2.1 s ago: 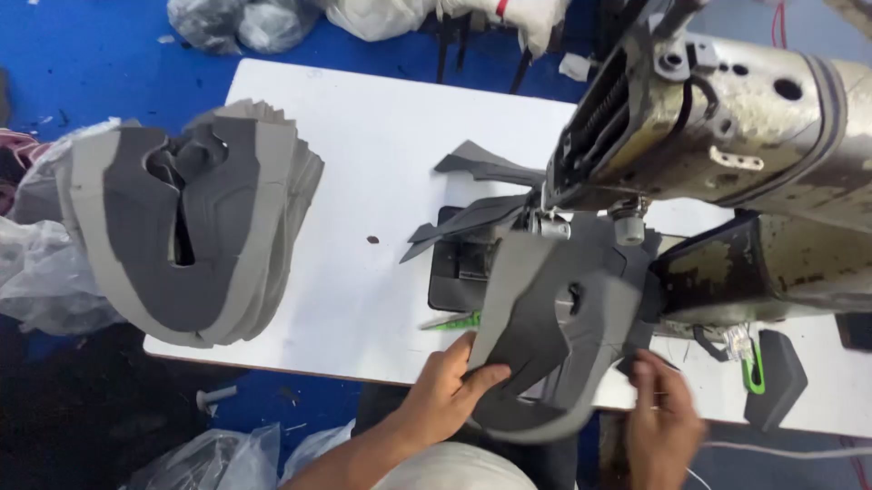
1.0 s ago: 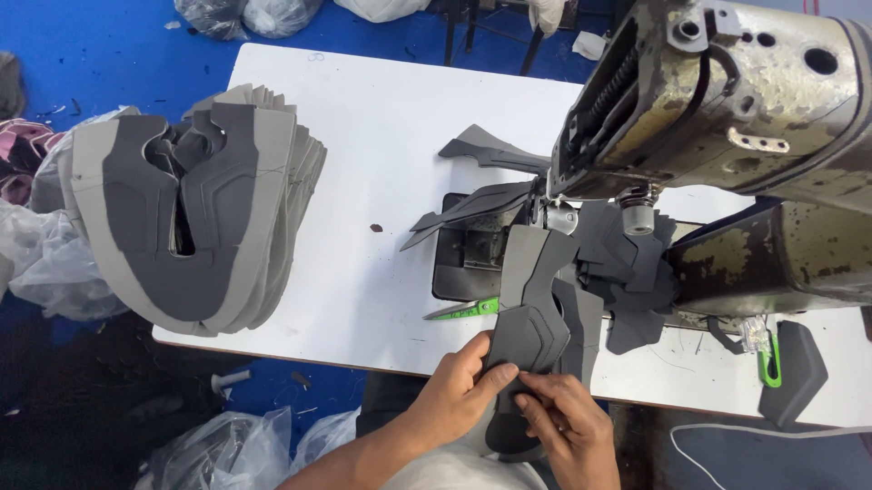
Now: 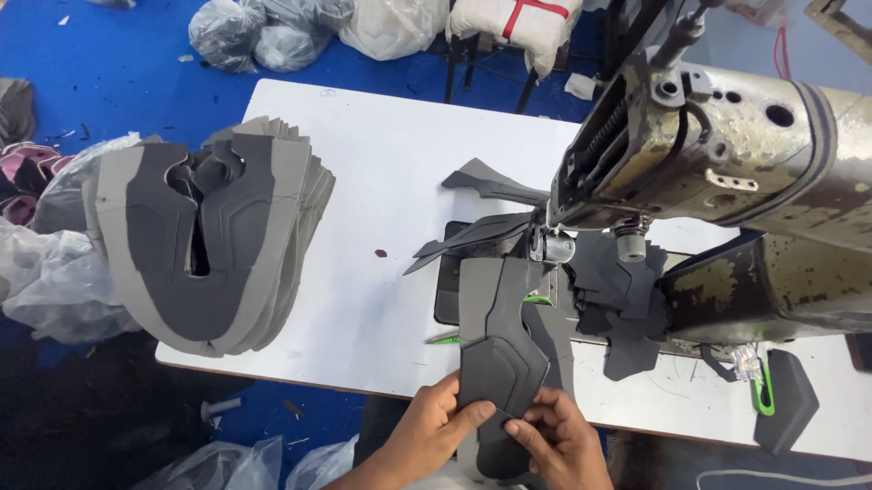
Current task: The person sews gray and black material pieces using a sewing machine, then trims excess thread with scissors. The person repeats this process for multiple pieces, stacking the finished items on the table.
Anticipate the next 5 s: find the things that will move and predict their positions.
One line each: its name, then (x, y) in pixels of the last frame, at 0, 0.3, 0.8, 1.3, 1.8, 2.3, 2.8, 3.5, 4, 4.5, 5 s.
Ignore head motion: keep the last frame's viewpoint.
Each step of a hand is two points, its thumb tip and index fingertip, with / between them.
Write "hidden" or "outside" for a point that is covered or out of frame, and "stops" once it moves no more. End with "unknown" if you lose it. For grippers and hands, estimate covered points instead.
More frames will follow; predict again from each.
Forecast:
gray and black shoe upper: (510, 361) (508, 355) (519, 325) (532, 330) (536, 328) (538, 331) (522, 331) (513, 341) (526, 358) (533, 367) (534, 362)
black embossed side panel: (504, 374) (506, 366) (476, 310) (477, 310) (476, 308) (477, 311) (485, 319) (509, 344) (522, 365) (528, 376) (534, 372)
left hand: (490, 408)/(491, 390) (505, 417)/(502, 401) (502, 356)/(503, 347) (502, 352)/(501, 347) (502, 351)/(501, 344) (502, 352)/(501, 347) (504, 362)/(495, 335) (512, 395)/(498, 344) (518, 413)/(509, 356) (504, 360)/(499, 360) (513, 339)/(505, 347)
right hand: (514, 425)/(527, 395) (520, 420)/(533, 384) (566, 388)/(566, 367) (557, 391)/(559, 374) (554, 389)/(560, 372) (554, 389)/(559, 370) (609, 375)/(656, 346) (532, 396)/(543, 368) (537, 413)/(565, 375) (542, 426)/(567, 384) (545, 429)/(575, 391)

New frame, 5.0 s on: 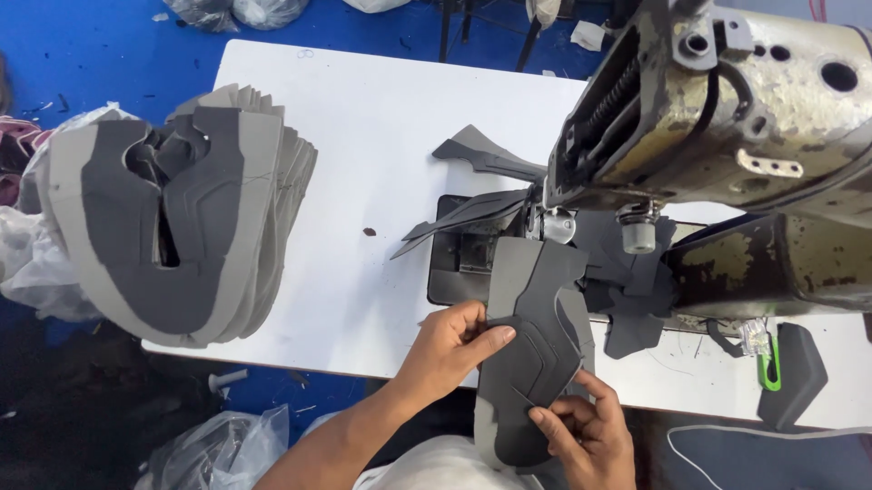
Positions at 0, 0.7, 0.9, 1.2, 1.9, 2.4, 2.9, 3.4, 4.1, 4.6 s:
gray and black shoe upper: (531, 350) (530, 318) (528, 307) (536, 296) (544, 278) (545, 262) (525, 265) (490, 271) (488, 270) (494, 254)
black embossed side panel: (531, 361) (532, 328) (530, 311) (543, 285) (551, 255) (551, 235) (551, 231) (530, 224) (511, 214) (515, 189)
left hand: (508, 332)/(500, 339) (514, 286)/(492, 300) (515, 269)/(485, 286) (523, 246)/(497, 265) (524, 266)/(511, 248) (519, 254)/(509, 207) (516, 223)/(520, 185) (514, 234)/(520, 201) (511, 251)/(526, 194) (511, 228)/(531, 177)
right hand: (542, 416)/(575, 376) (534, 383)/(585, 323) (539, 365)/(587, 308) (549, 338)/(593, 279) (560, 303)/(594, 247) (556, 270)/(568, 287) (547, 255)/(563, 213) (529, 251)/(551, 214) (553, 245)/(555, 222) (489, 366)/(471, 370)

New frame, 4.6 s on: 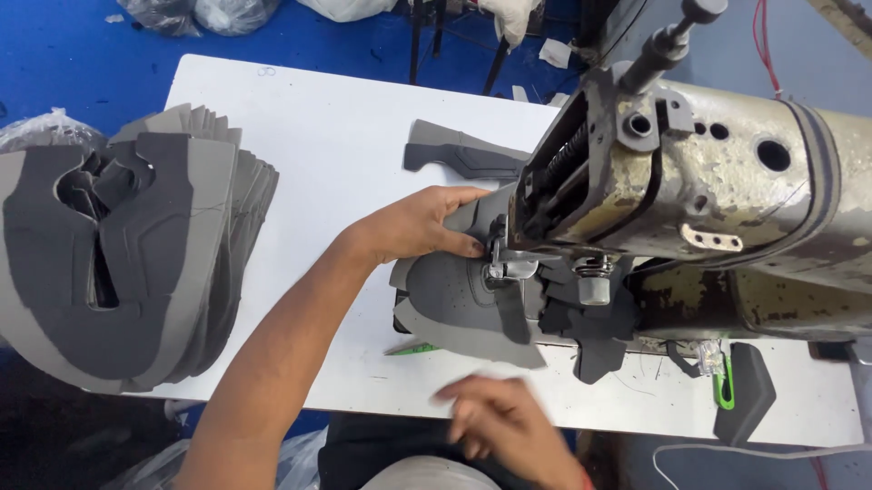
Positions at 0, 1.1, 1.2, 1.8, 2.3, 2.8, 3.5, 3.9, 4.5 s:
gray and black shoe upper: (466, 286) (520, 287) (521, 285) (522, 285) (518, 282) (503, 259) (489, 244) (480, 249) (482, 259)
black embossed side panel: (488, 220) (495, 214) (495, 212) (492, 210) (491, 205) (470, 211) (463, 198) (453, 210) (446, 230)
left hand: (483, 262)/(504, 207) (489, 258)/(492, 187) (487, 260)/(493, 189) (486, 254)/(490, 190) (482, 245)/(487, 197) (487, 269)/(483, 225) (488, 253)/(477, 217) (484, 260)/(474, 224) (401, 228)/(383, 195)
right hand: (459, 402)/(442, 403) (486, 335)/(478, 336) (485, 330)/(477, 324) (520, 336)/(521, 320) (542, 307)/(543, 303) (546, 333)/(591, 283) (542, 289)/(554, 255) (545, 288)/(551, 258) (530, 352)/(526, 331)

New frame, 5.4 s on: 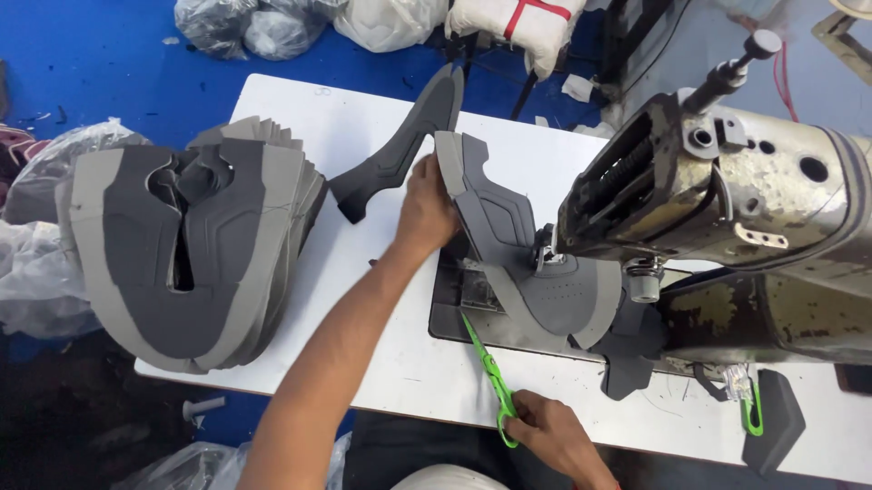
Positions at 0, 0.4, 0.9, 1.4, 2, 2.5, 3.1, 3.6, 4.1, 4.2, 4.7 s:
gray and black shoe upper: (525, 259) (525, 259) (525, 259) (525, 259) (525, 259) (510, 260) (508, 227) (507, 226) (526, 228) stops
black embossed side panel: (497, 225) (497, 225) (497, 225) (497, 225) (497, 225) (495, 242) (492, 223) (481, 230) (507, 245) stops
gray and black shoe upper: (406, 152) (413, 161) (382, 208) (377, 200) (461, 97) hidden hidden hidden hidden hidden hidden
green scissors: (493, 378) (496, 381) (445, 360) (442, 347) (492, 359) (493, 352) stops
gray and black shoe upper: (180, 255) (180, 255) (180, 255) (180, 255) (180, 255) (180, 255) (180, 255) (180, 255) (180, 255) (180, 255) (162, 260)
left hand: (463, 193)/(441, 146) (424, 169)/(417, 142) (360, 263)/(338, 199) (359, 252)/(336, 199) (484, 291)/(463, 329) (522, 283)/(524, 291) (526, 252)/(529, 268) (515, 246)/(514, 280) (436, 348)/(438, 329) (334, 313)/(332, 292) (166, 253)/(42, 251)
right hand: (508, 424)/(517, 427) (510, 431)/(521, 432) (521, 411)/(449, 438) (492, 395)/(461, 419) (517, 388)/(530, 368) (586, 309)/(578, 338) (589, 264)/(587, 267) (633, 294)/(629, 290) (580, 281)/(600, 279) (584, 280)/(599, 277) (621, 307)/(630, 313)

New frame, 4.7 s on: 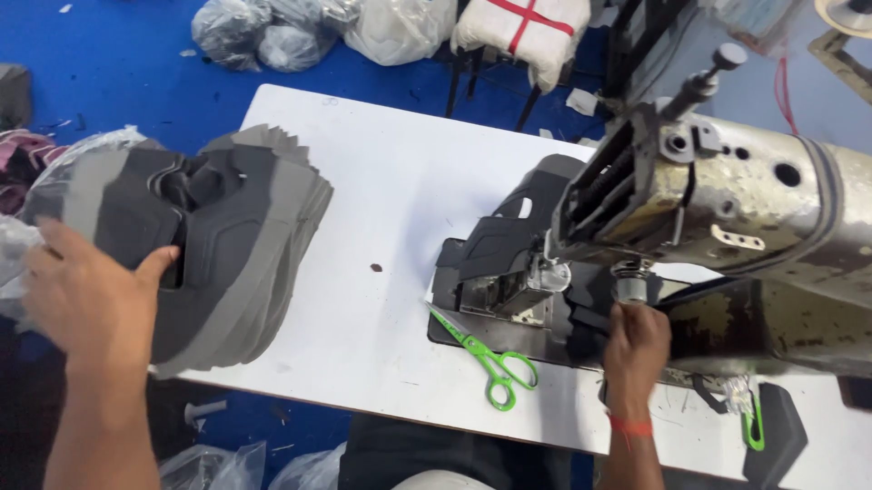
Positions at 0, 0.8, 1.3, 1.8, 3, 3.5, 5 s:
gray and black shoe upper: (170, 256) (508, 366) (541, 397) (528, 390) (514, 393) (510, 373) (526, 375)
black embossed side panel: (620, 320) (579, 386) (541, 404) (520, 391) (506, 399) (490, 363) (479, 357)
left hand: (174, 250)/(58, 246) (453, 406)/(460, 378) (498, 399)/(499, 400) (490, 398)/(492, 411) (498, 447)/(498, 422) (496, 412)/(500, 394) (497, 397)/(491, 384)
right hand: (615, 307)/(624, 312) (556, 407)/(557, 403) (545, 455)/(554, 430) (506, 453)/(513, 424) (510, 451)/(548, 405) (564, 434)/(555, 417) (553, 436)/(559, 409)

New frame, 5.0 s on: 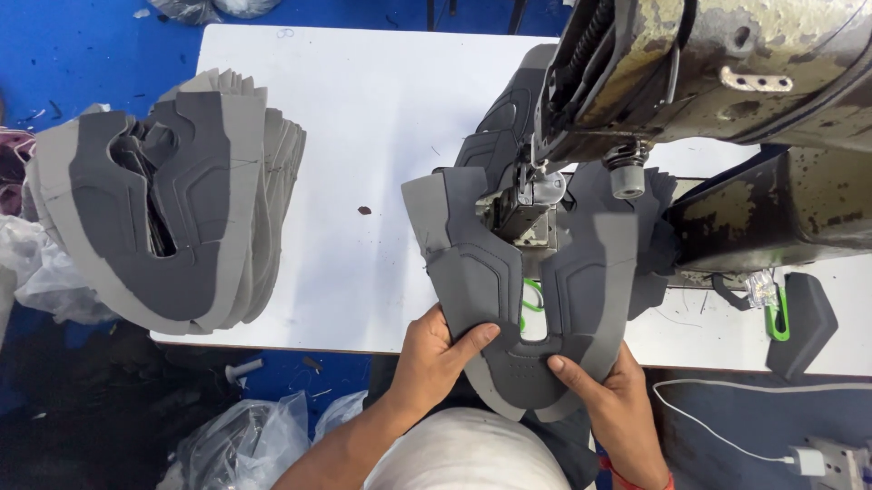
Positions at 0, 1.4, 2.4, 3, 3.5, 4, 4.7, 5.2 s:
gray and black shoe upper: (525, 302) (516, 321) (528, 309) (531, 285) (536, 247) (534, 232) (531, 217) (505, 228)
black embossed side panel: (471, 290) (513, 332) (529, 318) (530, 285) (538, 242) (539, 223) (542, 201) (537, 197)
left hand: (493, 328)/(488, 316) (482, 332)/(485, 324) (505, 285)/(478, 301) (510, 251)/(489, 267) (513, 207)/(484, 229) (511, 240)/(494, 208) (503, 207)/(492, 169) (503, 174)/(519, 150)
right hand: (558, 360)/(564, 333) (534, 379)/(545, 348) (542, 375)/(564, 346) (543, 346)/(584, 290) (550, 296)/(586, 238) (553, 272)/(585, 218) (550, 231)/(578, 184) (531, 226)/(552, 178)

